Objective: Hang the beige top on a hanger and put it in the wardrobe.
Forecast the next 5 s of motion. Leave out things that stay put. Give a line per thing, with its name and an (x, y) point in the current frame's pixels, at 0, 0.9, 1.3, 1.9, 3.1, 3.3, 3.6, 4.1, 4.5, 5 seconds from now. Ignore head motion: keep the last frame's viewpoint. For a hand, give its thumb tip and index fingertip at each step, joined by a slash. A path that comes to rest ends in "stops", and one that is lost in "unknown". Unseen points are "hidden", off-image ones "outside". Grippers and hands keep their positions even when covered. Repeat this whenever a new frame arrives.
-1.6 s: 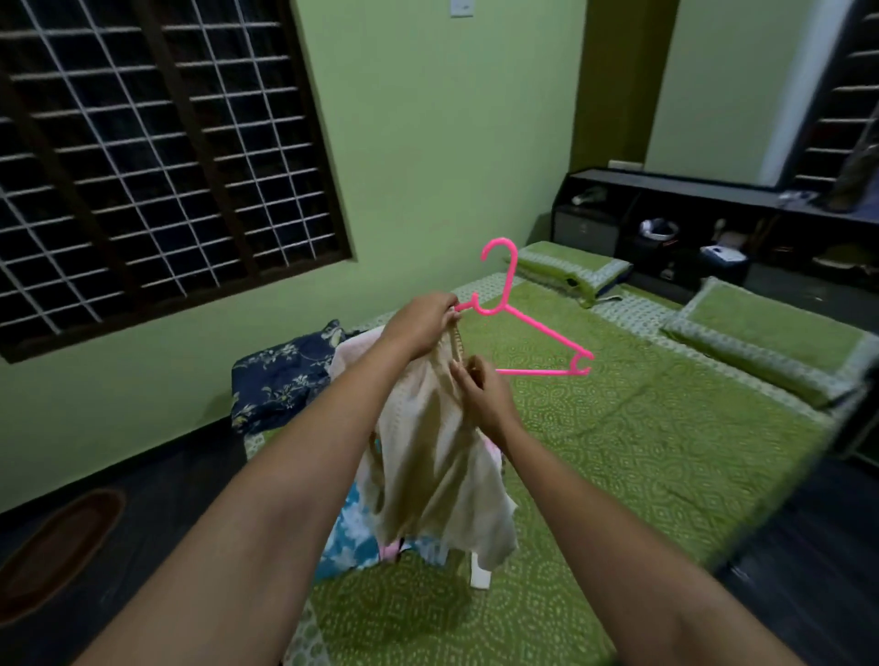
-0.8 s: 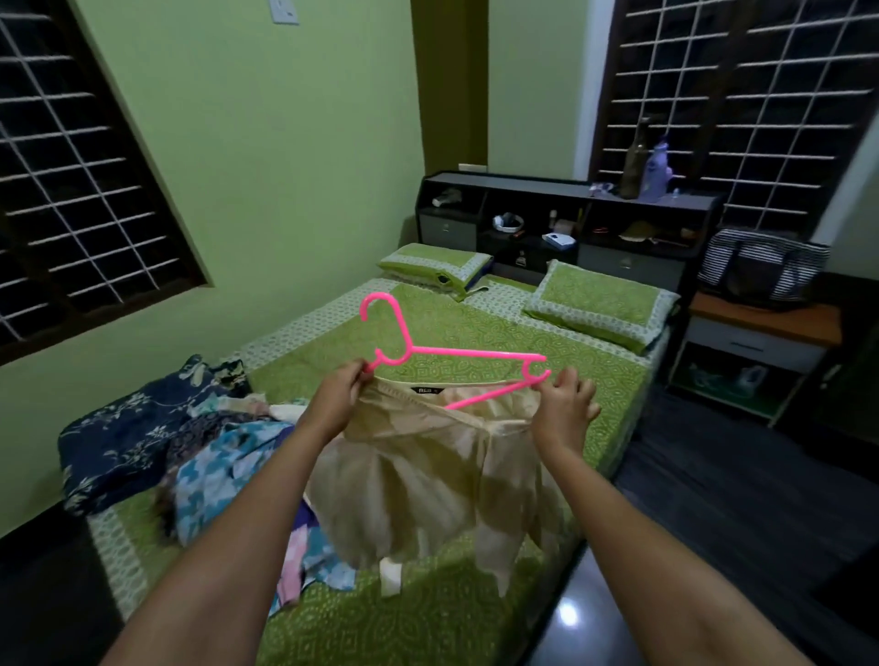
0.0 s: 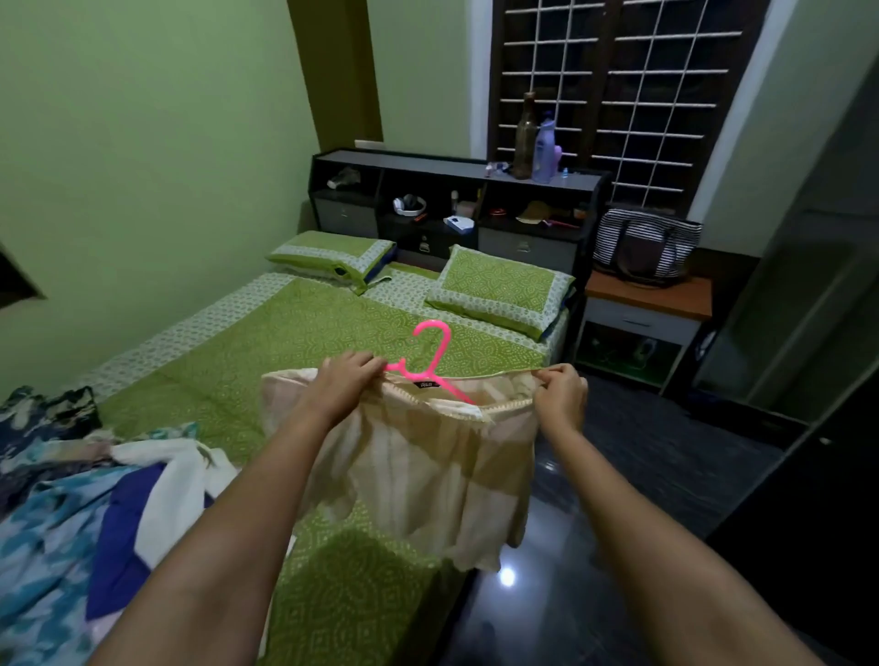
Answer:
beige striped top: (426, 467) (582, 353) (635, 297) (748, 249) outside outside outside outside outside outside
pink plastic hanger: (430, 380) (608, 246) (668, 211) (795, 171) outside outside outside outside outside outside
left hand: (371, 375)/(382, 364) (560, 247)/(564, 247) (632, 203)/(629, 208) (752, 163)/(754, 167) outside outside outside outside outside outside
right hand: (549, 386)/(539, 377) (673, 259)/(665, 267) (759, 240)/(749, 242) outside outside outside outside outside outside outside

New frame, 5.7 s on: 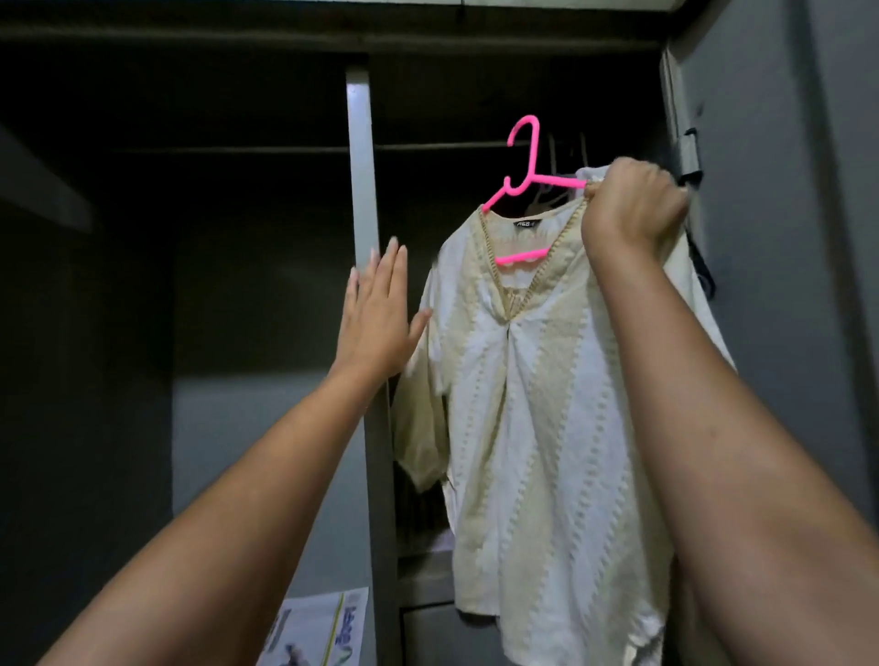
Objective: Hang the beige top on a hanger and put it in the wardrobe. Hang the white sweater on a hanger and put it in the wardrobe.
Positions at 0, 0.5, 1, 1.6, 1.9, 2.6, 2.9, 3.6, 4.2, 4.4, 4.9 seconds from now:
beige striped top: (549, 405) (522, 353) (520, 352) (545, 334) (545, 334) (545, 334) (545, 334) (545, 334) hidden hidden hidden
left hand: (427, 304)/(395, 245) (444, 269)/(400, 213) (444, 273)/(403, 215) (443, 380)/(413, 312) (425, 441)/(379, 366) outside/(426, 594) unknown
right hand: (641, 180)/(633, 178) (592, 162)/(583, 161) (553, 207)/(565, 167) (518, 494)/(563, 501) (513, 476)/(554, 468) outside unknown

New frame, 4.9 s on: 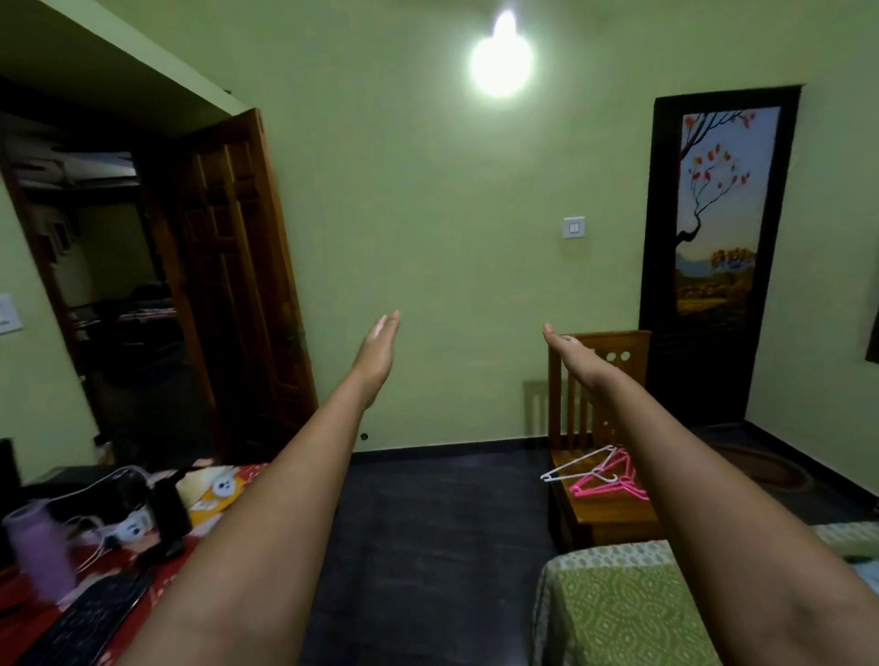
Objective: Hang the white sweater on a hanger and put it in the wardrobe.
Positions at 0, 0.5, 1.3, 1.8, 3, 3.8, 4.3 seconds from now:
white ribbed sweater: outside outside outside outside outside (878, 530) (814, 387)
left hand: (397, 312)/(388, 313) (515, 273)/(508, 275) (793, 257)/(806, 259) (839, 377)/(845, 392) outside (866, 475)/(872, 485) (870, 360)/(877, 382)
right hand: (543, 321)/(559, 336) (615, 273)/(629, 288) outside outside outside outside (846, 413)/(845, 408)

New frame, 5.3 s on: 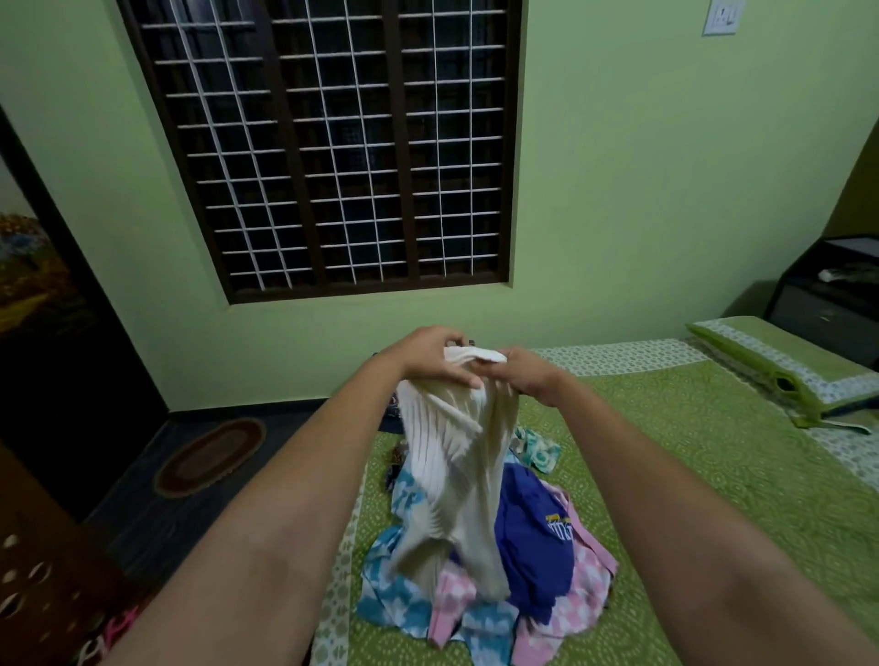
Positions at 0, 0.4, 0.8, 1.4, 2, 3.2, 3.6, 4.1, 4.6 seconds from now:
white ribbed sweater: (456, 446) (464, 413) (464, 446) (457, 500) (471, 609) (467, 637) stops
white plastic hanger: (93, 648) (93, 648) (93, 648) (93, 648) (93, 648) (93, 648) (93, 648) outside outside
left hand: (479, 381)/(462, 367) (418, 356)/(410, 373) (443, 362)/(447, 363) (413, 469)/(424, 440) (410, 607)/(406, 606) (306, 555)/(277, 550) outside outside outside
right hand: (472, 370)/(474, 378) (494, 348)/(494, 350) (501, 380)/(497, 368) (504, 436)/(500, 426) (534, 582)/(540, 609) (403, 499)/(423, 497) (201, 644)/(200, 651) outside (203, 662)/outside

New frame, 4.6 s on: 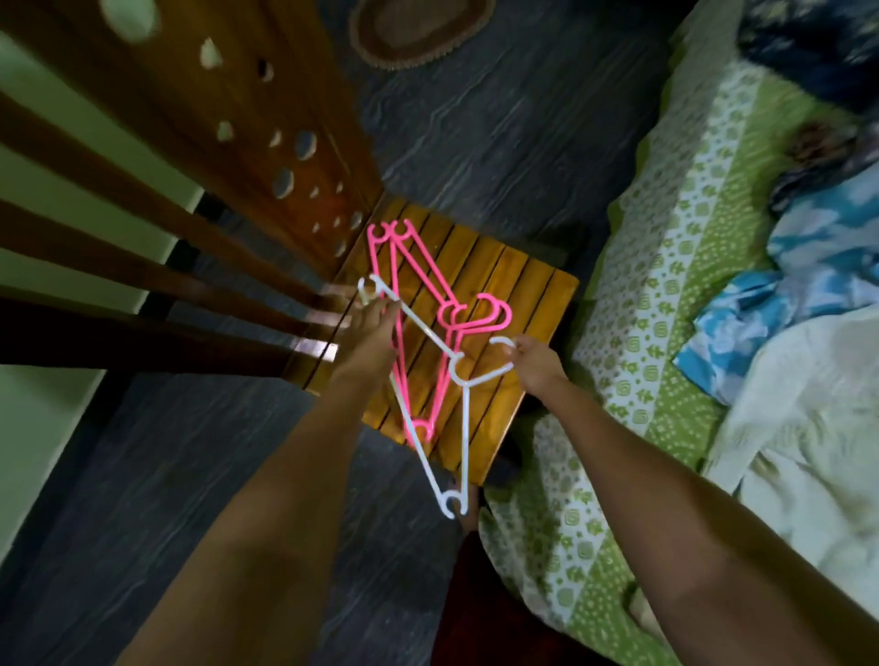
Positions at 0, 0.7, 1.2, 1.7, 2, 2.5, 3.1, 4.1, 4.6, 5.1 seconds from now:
white ribbed sweater: (810, 439) (810, 439) (778, 475) (772, 472) (757, 473) (825, 486) outside outside outside outside
white plastic hanger: (453, 373) outside outside outside outside outside outside outside outside outside
left hand: (403, 344)/(390, 319) outside outside outside/(875, 346) (864, 390)/(845, 358) outside outside outside outside unknown
right hand: (504, 346)/(503, 349) outside outside outside outside outside outside outside outside outside

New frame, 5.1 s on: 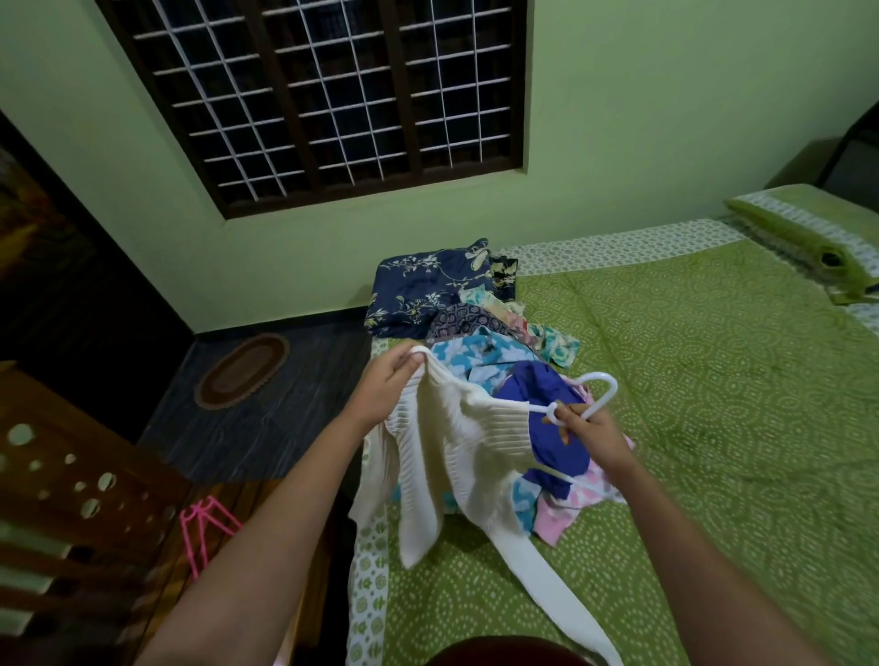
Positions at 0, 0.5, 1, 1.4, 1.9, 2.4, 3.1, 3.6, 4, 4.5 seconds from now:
white ribbed sweater: (453, 446) (457, 459) (474, 440) (478, 427) (473, 415) (507, 443) (647, 443) outside outside hidden
white plastic hanger: (552, 416) (530, 398) (518, 372) (519, 348) (530, 322) (494, 370) (652, 328) outside outside hidden
left hand: (420, 357)/(428, 362) (422, 374)/(416, 387) (467, 379)/(456, 386) (482, 355)/(477, 346) (482, 333)/(474, 339) (444, 379)/(446, 388) (576, 325)/(582, 326) outside outside unknown
right hand: (555, 406)/(557, 437) (534, 384)/(525, 408) (511, 353)/(526, 389) (514, 351)/(533, 347) (492, 438)/(508, 442) (653, 412)/(649, 404) (798, 442)/(837, 394) outside unknown

